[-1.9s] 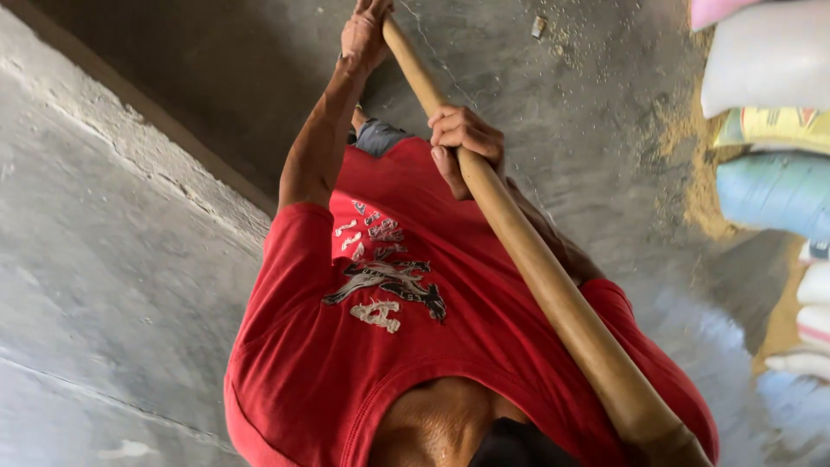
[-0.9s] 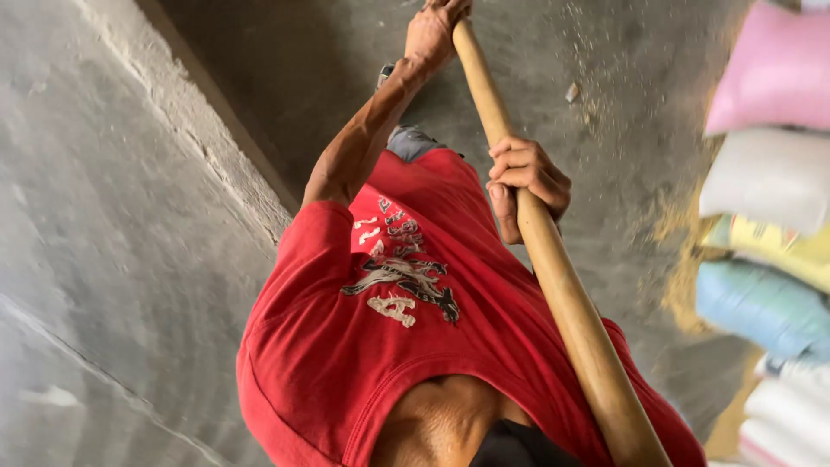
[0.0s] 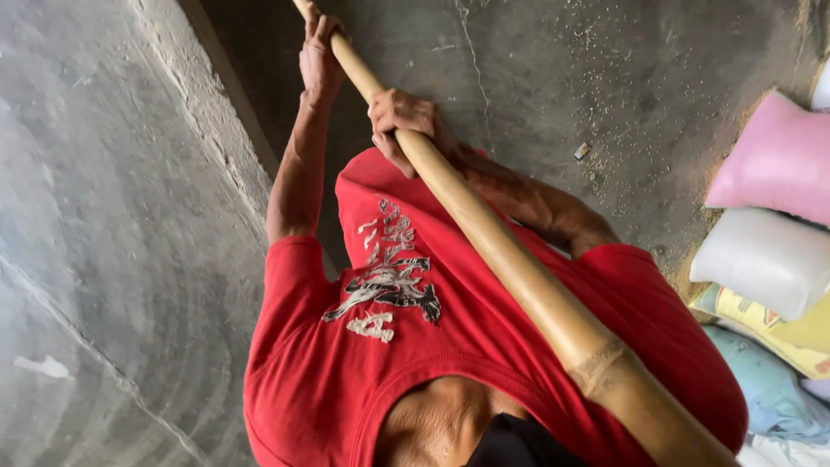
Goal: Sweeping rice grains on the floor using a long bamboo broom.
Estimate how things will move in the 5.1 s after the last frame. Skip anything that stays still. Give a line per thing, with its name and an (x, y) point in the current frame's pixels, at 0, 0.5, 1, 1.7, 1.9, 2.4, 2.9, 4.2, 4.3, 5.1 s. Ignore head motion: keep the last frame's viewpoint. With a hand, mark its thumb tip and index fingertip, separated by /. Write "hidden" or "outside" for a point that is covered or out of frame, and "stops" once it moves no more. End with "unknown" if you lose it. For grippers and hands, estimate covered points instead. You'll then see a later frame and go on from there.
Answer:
long bamboo broom: (482, 227) (538, 233) (553, 260) (555, 199) (518, 159) (394, 99) (387, 96) (432, 89) (418, 84) (369, 1)
left hand: (346, 45)/(340, 37) (463, 14)/(463, 3) (524, 55)/(528, 44) outside outside outside outside outside outside outside
right hand: (377, 140)/(386, 140) (488, 104)/(490, 103) (550, 144)/(554, 146) (501, 113)/(513, 109) (428, 69)/(438, 63) outside outside outside outside outside

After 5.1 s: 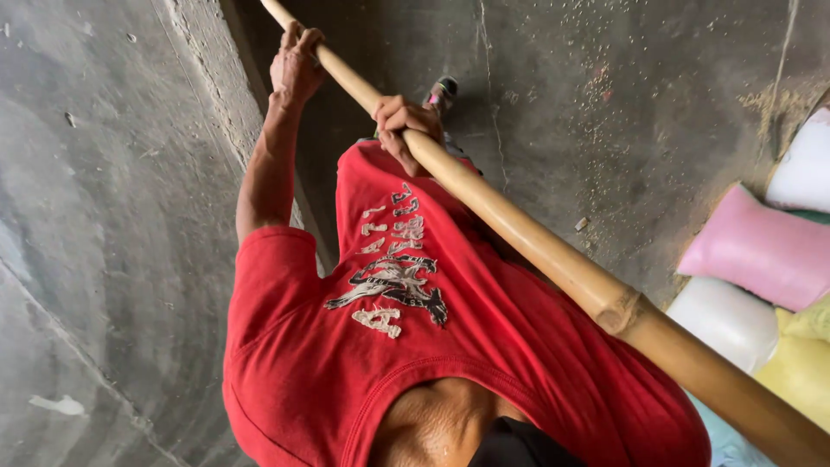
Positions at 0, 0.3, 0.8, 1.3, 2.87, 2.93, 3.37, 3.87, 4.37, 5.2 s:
long bamboo broom: (516, 226) (490, 223) (522, 240) (527, 265) (608, 67) (603, 66) (610, 16) (594, 149) (640, 197) outside
left hand: (330, 60)/(322, 41) (346, 38)/(344, 22) (425, 27)/(429, 11) (522, 74)/(529, 64) outside outside unknown
right hand: (382, 134)/(393, 139) (392, 132)/(402, 134) (465, 124)/(474, 128) (537, 152)/(541, 156) outside outside outside outside (712, 37)/(717, 43) outside

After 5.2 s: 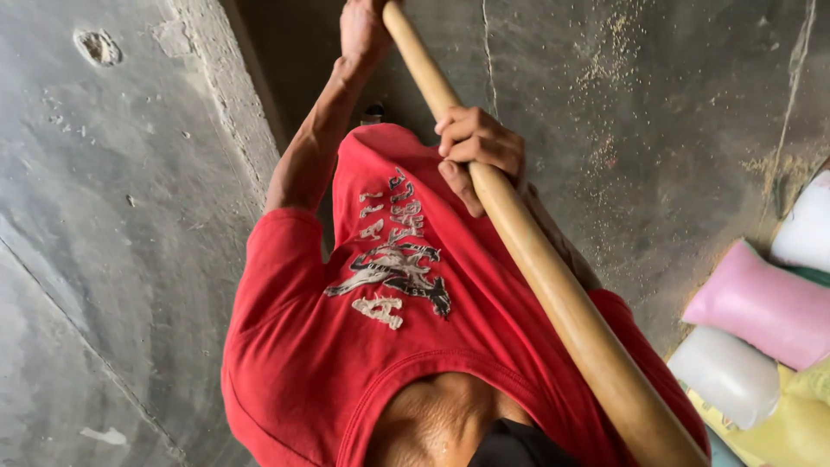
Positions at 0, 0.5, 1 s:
long bamboo broom: (521, 236) (498, 185) (482, 196)
right hand: (443, 153)/(453, 155) (347, 74)/(359, 75) (399, 67)/(408, 71)

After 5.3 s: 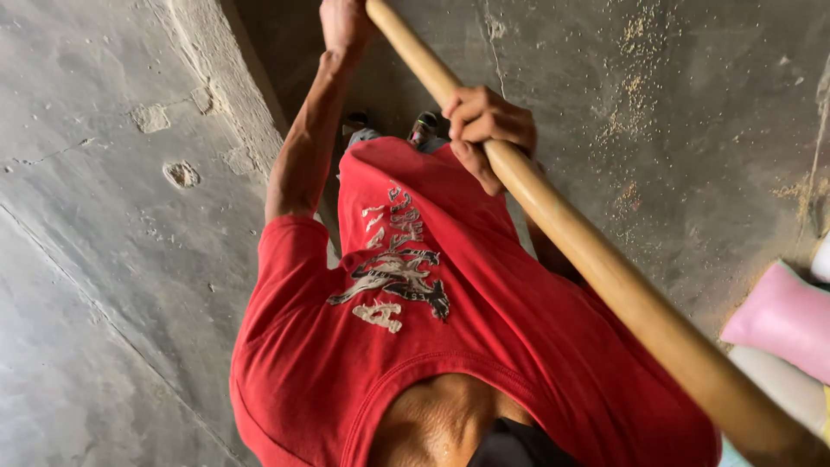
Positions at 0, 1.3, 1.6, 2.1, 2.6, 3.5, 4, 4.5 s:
long bamboo broom: (571, 231) (544, 276) (567, 284) (482, 163) (493, 246) (449, 314) (418, 237) (418, 183)
left hand: (382, 10)/outside (462, 50)/(452, 42) (475, 54)/(461, 43) (319, 30)/(309, 23) (342, 18)/(337, 6) (501, 100)/(501, 88) unknown
right hand: (453, 136)/(469, 141) (473, 168)/(478, 174) (499, 229)/(506, 220) (340, 107)/(352, 113) (314, 104)/(329, 117) (439, 164)/(440, 180) (396, 164)/(412, 175) (305, 23)/(322, 22)

